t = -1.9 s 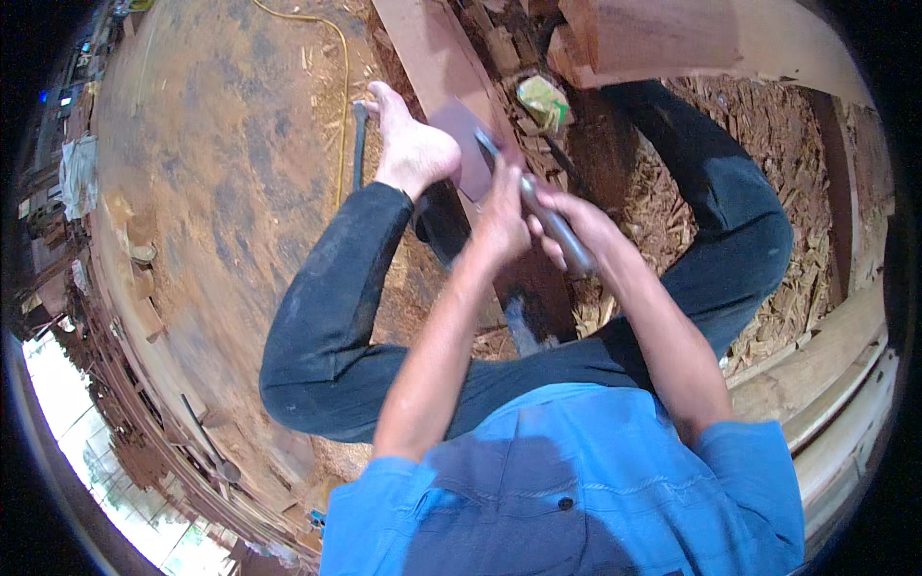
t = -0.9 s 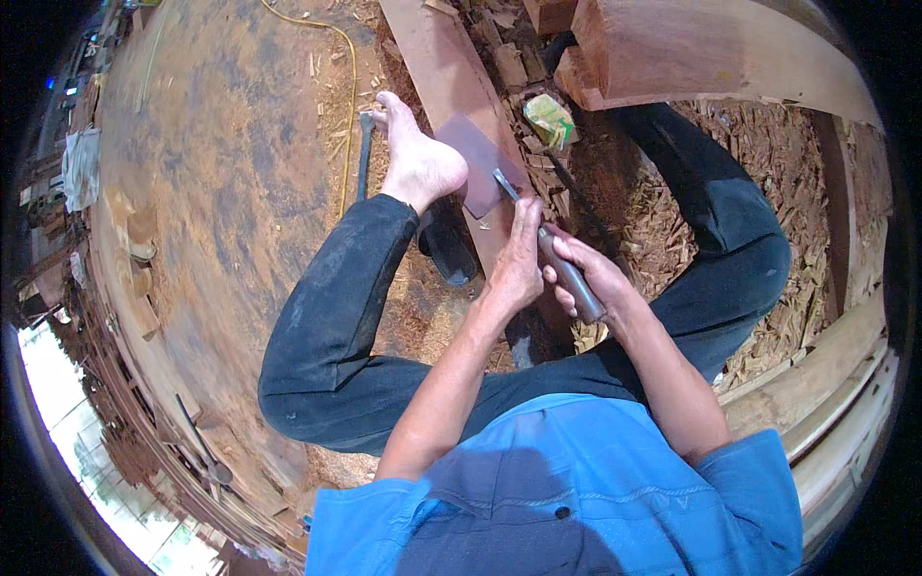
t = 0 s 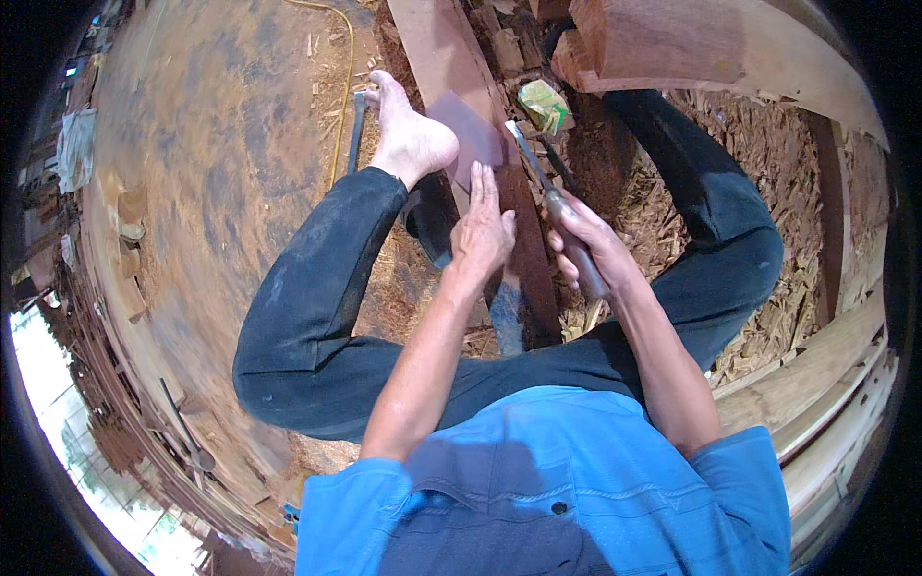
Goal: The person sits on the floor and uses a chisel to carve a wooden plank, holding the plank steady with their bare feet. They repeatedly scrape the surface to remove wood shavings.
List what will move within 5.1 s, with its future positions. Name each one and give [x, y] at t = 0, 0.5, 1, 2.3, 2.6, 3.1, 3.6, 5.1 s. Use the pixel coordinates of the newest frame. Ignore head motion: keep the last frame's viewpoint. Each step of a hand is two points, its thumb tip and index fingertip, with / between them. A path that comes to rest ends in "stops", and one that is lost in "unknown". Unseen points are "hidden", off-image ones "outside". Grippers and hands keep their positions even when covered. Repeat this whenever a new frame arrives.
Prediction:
wood-handled chisel: [558, 207] [536, 192] [543, 200] [528, 175] [519, 162] [542, 200] [542, 212] [534, 197]
left hand: [505, 215]/[480, 165] [497, 232]/[484, 184] [506, 204]/[507, 158] [497, 191]/[490, 134] [495, 181]/[485, 125] [511, 212]/[504, 151] [512, 221]/[506, 162] [506, 209]/[494, 151]
right hand: [567, 210]/[549, 197] [523, 198]/[516, 163] [528, 195]/[522, 169] [515, 172]/[504, 152] [507, 162]/[499, 147] [525, 190]/[515, 167] [529, 207]/[520, 182] [518, 187]/[512, 168]

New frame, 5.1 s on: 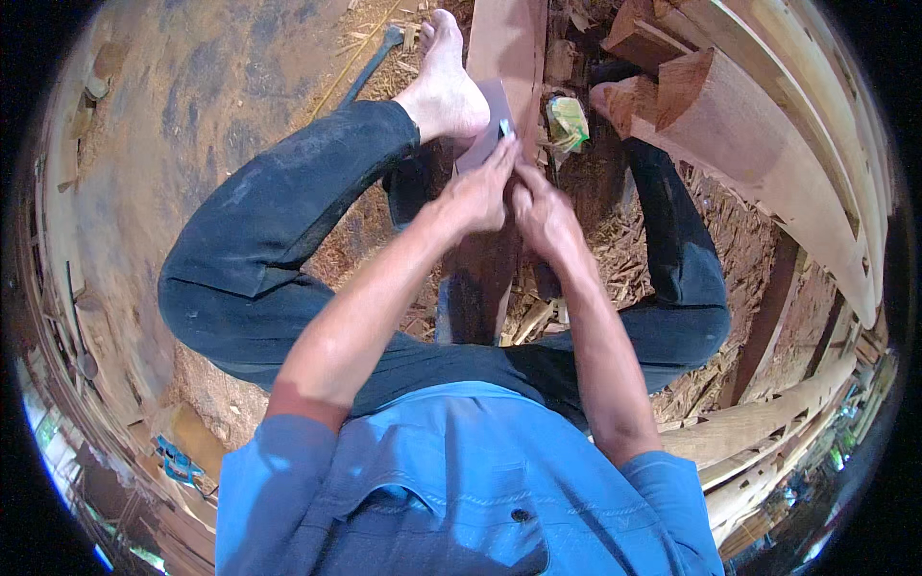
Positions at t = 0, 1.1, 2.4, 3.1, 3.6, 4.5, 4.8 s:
wood-handled chisel: [530, 202] [533, 184] [516, 230] [512, 234] [511, 186] [529, 227] [531, 211]
left hand: [497, 201]/[511, 143] [503, 184]/[521, 132] [496, 229]/[511, 170] [487, 238]/[508, 181] [492, 197]/[504, 140] [499, 231]/[525, 175] [498, 210]/[525, 151]
right hand: [523, 187]/[521, 167] [531, 176]/[523, 160] [521, 219]/[517, 190] [511, 226]/[508, 198] [514, 192]/[509, 164] [531, 221]/[527, 200] [530, 205]/[528, 178]

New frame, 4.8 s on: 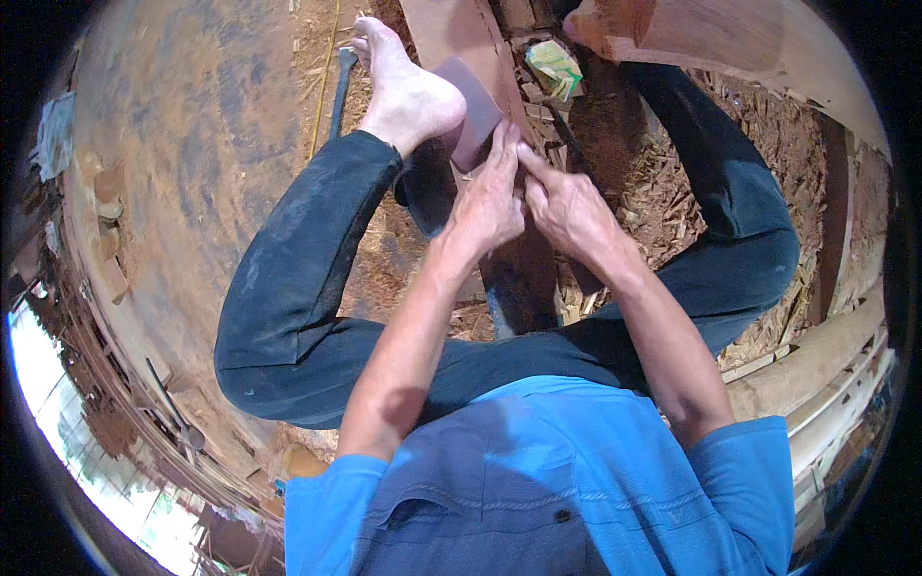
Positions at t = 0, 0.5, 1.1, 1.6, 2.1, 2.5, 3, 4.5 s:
wood-handled chisel: [542, 184] [547, 172] [533, 184] [543, 175] [552, 208] [550, 207] [520, 159] [576, 269]
left hand: [510, 193]/[511, 123] [508, 204]/[486, 155] [501, 195]/[501, 140] [511, 192]/[516, 127] [518, 219]/[521, 153] [519, 213]/[520, 151] [496, 174]/[490, 114] [524, 208]/[509, 152]
right hand: [536, 180]/[525, 151] [544, 182]/[532, 152] [530, 188]/[519, 161] [541, 185]/[531, 159] [551, 209]/[539, 181] [546, 206]/[532, 174] [518, 167]/[506, 140] [589, 259]/[549, 265]

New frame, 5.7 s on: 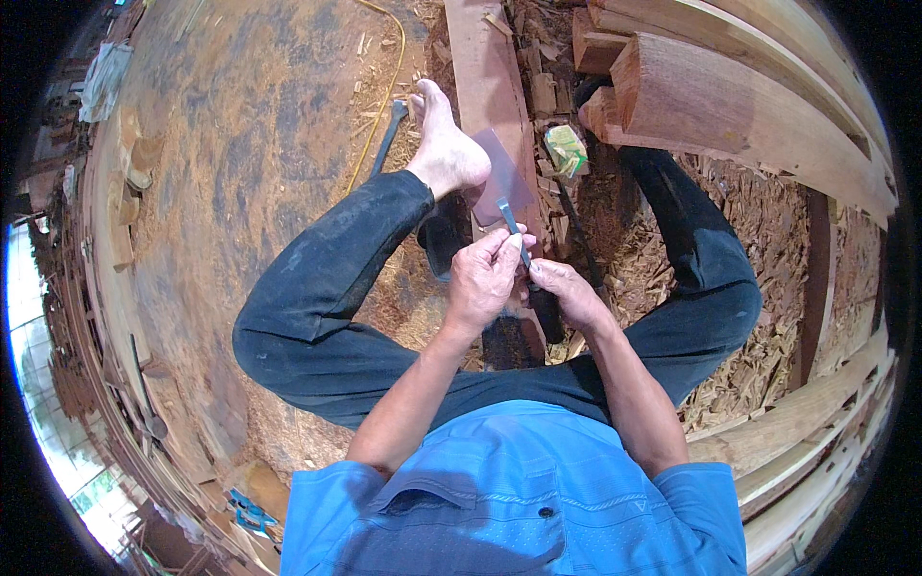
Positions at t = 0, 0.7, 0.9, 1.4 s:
wood-handled chisel: [529, 268] [548, 240] [552, 237] [552, 232]
left hand: [517, 240]/[523, 231] [521, 243]/[523, 204] [518, 248]/[520, 203] [513, 238]/[522, 194]
right hand: [533, 266]/[514, 278] [549, 240]/[557, 254] [550, 237]/[560, 250] [549, 229]/[568, 245]

